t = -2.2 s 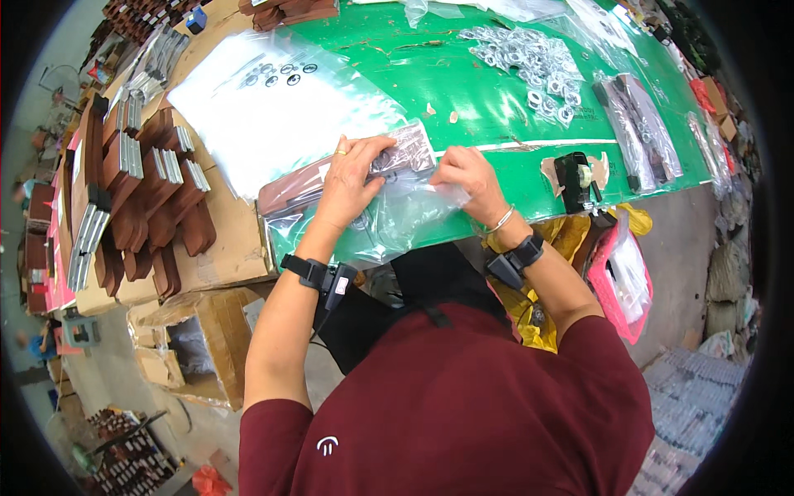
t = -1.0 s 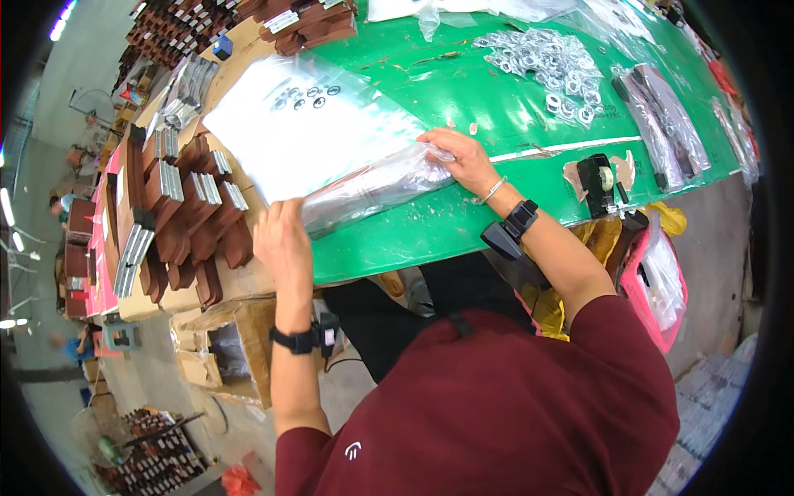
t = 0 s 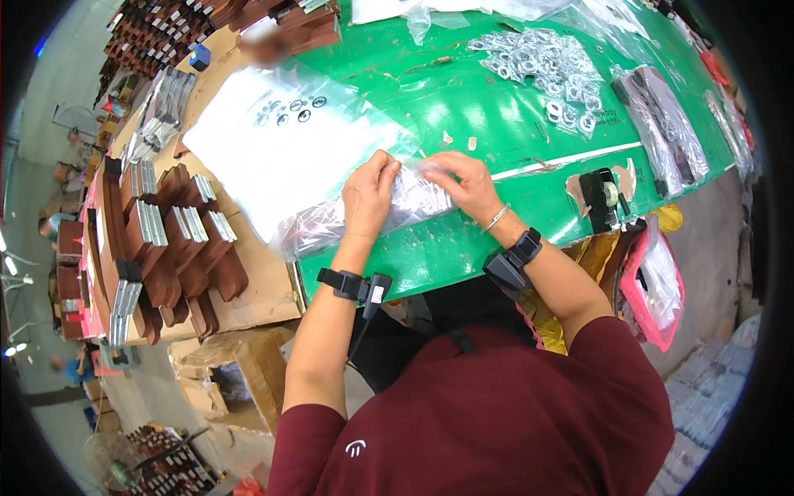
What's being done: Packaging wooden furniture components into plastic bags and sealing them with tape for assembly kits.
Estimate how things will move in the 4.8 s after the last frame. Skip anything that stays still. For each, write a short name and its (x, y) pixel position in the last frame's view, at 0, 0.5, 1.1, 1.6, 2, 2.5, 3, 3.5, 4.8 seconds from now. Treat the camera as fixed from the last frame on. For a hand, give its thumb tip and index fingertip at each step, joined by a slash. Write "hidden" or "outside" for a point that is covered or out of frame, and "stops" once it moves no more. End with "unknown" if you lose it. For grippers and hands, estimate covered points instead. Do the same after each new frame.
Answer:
wooden parts wrapped in a clear plastic bag: (366, 211) (350, 213) (381, 197) (400, 230) (407, 231) (417, 232) (552, 199) (559, 208) (470, 236)
left hand: (396, 163)/(391, 168) (387, 158)/(385, 166) (420, 154)/(418, 153) (453, 196)/(455, 184) (447, 205)/(466, 189) (454, 221)/(465, 194) (575, 209)/(593, 185) (577, 222)/(600, 202) (521, 243)/(545, 233)
right hand: (428, 175)/(427, 165) (413, 150)/(418, 155) (445, 145)/(444, 145) (477, 183)/(468, 163) (481, 180)/(474, 151) (559, 197)/(572, 180) (594, 205)/(610, 196) (608, 249)/(610, 239) (549, 219)/(559, 213)

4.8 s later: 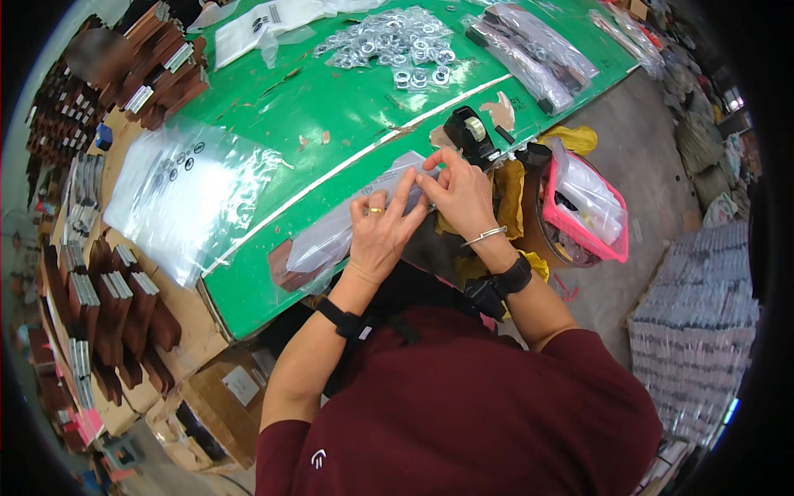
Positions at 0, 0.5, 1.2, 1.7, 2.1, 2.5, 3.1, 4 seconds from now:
wooden parts wrapped in a clear plastic bag: (347, 223) (350, 211) (339, 191) (325, 184) (334, 182) (328, 187) (315, 208) (325, 198)
left hand: (403, 212)/(422, 193) (396, 196)/(407, 172) (389, 180)/(371, 145) (279, 240)/(226, 208) (260, 201)/(260, 195) (240, 217)/(252, 214) (254, 246)/(261, 232) (263, 251)/(250, 234)
right hand: (420, 179)/(431, 170) (422, 177)/(435, 160) (405, 176)/(420, 120) (383, 137)/(409, 149) (388, 138)/(399, 146) (393, 149)/(393, 122) (349, 185)/(350, 169) (303, 261)/(266, 222)

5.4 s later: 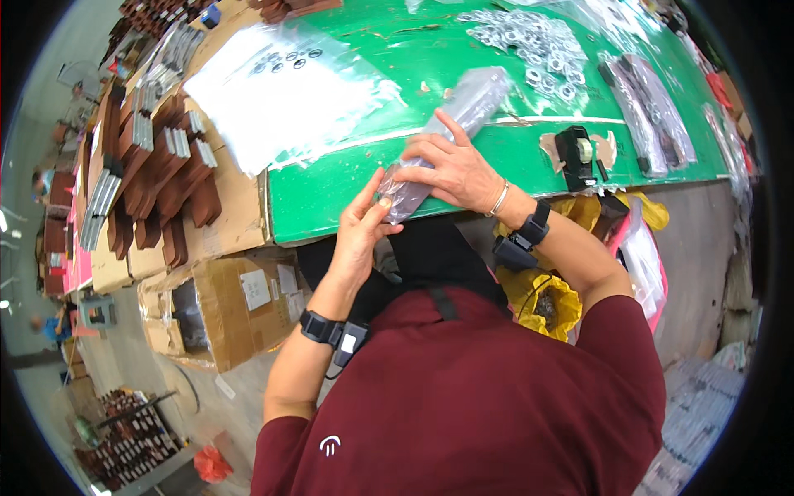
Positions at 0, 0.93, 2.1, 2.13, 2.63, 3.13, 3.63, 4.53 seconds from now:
wooden parts wrapped in a clear plastic bag: (444, 139) (462, 131) (454, 140) (454, 140) (453, 138) (455, 136) stops
left hand: (388, 201)/(382, 173) (436, 191)/(407, 171) (417, 188)/(406, 174) (417, 188)/(407, 174) (417, 191)/(405, 177) (427, 192)/(407, 171) (438, 200)/(392, 145) (430, 195)/(393, 146)
right hand: (426, 194)/(397, 176) (423, 199)/(424, 146) (576, 163)/(591, 156) (578, 161)/(592, 155) (586, 203)/(588, 200) (502, 196)/(504, 193) (428, 189)/(441, 179) (427, 189)/(428, 173)

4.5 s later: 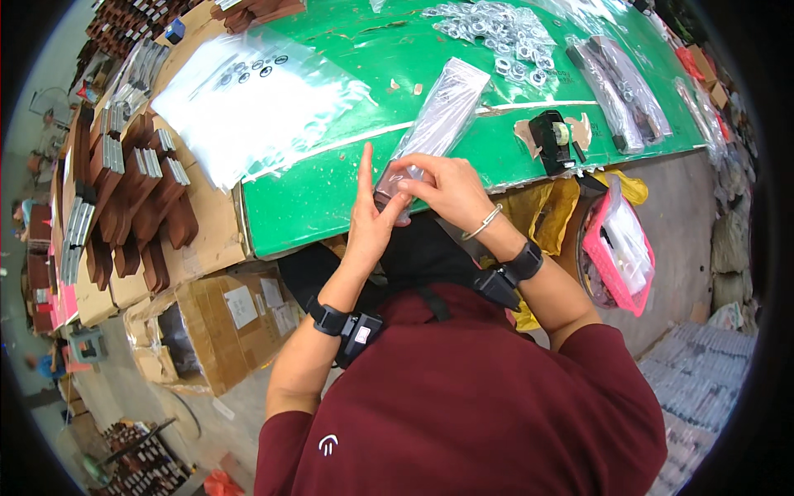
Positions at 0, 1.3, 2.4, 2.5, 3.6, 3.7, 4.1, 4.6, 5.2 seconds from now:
wooden parts wrapped in a clear plastic bag: (434, 130) (368, 140) (391, 130) (390, 131) (390, 137) (395, 138) (394, 147) (389, 147) (387, 131)
left hand: (409, 193)/(367, 146) (298, 185)/(317, 190) (380, 138)/(368, 120) (379, 138)/(369, 121) (371, 134)/(365, 116) (379, 136)/(374, 117) (392, 143)/(381, 118) (392, 139)/(393, 123) (373, 124)/(372, 117)
right hand: (406, 187)/(405, 171) (418, 116)/(399, 85) (550, 157)/(569, 148) (550, 155)/(568, 147) (548, 191)/(550, 196) (518, 184)/(518, 187) (399, 126)/(410, 131) (405, 136)/(417, 128) (399, 133)/(415, 122)

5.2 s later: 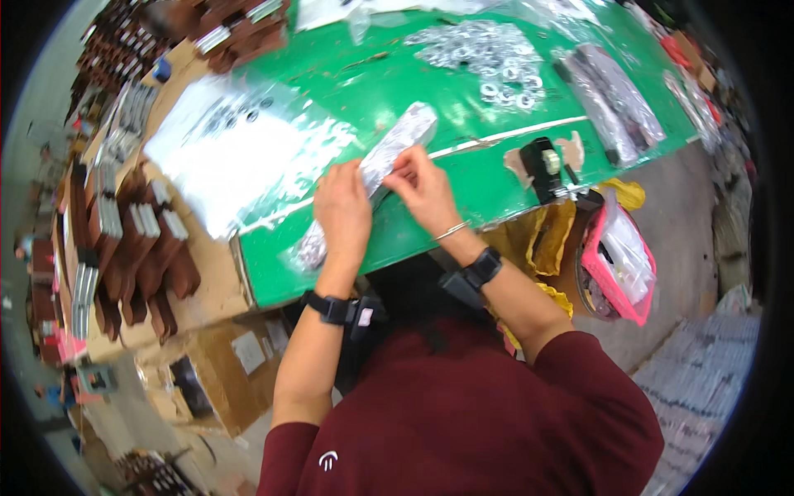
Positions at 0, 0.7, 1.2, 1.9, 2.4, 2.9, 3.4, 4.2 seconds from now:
wooden parts wrapped in a clear plastic bag: (368, 184) (365, 207) (411, 157) (596, 91) (601, 99) stops
left hand: (355, 174)/(354, 166) (347, 195)/(335, 160) (276, 191)/(265, 148) (326, 231)/(324, 210) (174, 399)/(175, 393) (232, 357)/(211, 347) (252, 362)/(247, 363) (153, 405)/(155, 410)
right hand: (381, 181)/(397, 168) (391, 211)/(381, 164) (447, 183)/(442, 133) (600, 117)/(607, 103) (438, 142)/(426, 133) (383, 201)/(374, 195) (429, 210)/(423, 206) (359, 231)/(351, 228)

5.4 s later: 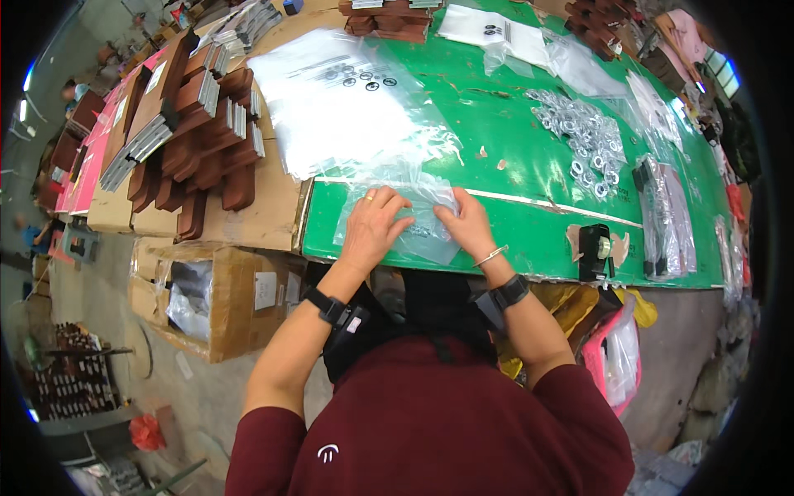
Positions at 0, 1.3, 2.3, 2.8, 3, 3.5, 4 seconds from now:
small clear plastic bag: (403, 221) (406, 218) (406, 218) (406, 218) (403, 224) (417, 243) (399, 235)
brown wooden piece with white label: (161, 84) (161, 84) (413, 117) (500, 119) (400, 158) (394, 189) (401, 210)
brown wooden piece: hidden hidden (395, 117) (486, 126) (401, 173) (393, 228) (401, 231)
left hand: (407, 222)/(406, 197) (218, 152)/(240, 142) (384, 224)/(348, 192) (428, 285)/(439, 241) (428, 287)/(441, 259) (428, 262)/(425, 259) (313, 174)/(311, 166)
right hand: (432, 207)/(440, 203) (412, 210)/(403, 183) (411, 140)/(407, 111) (481, 166)/(499, 111) (454, 209)/(447, 148) (445, 227)/(432, 175) (449, 238)/(427, 187)

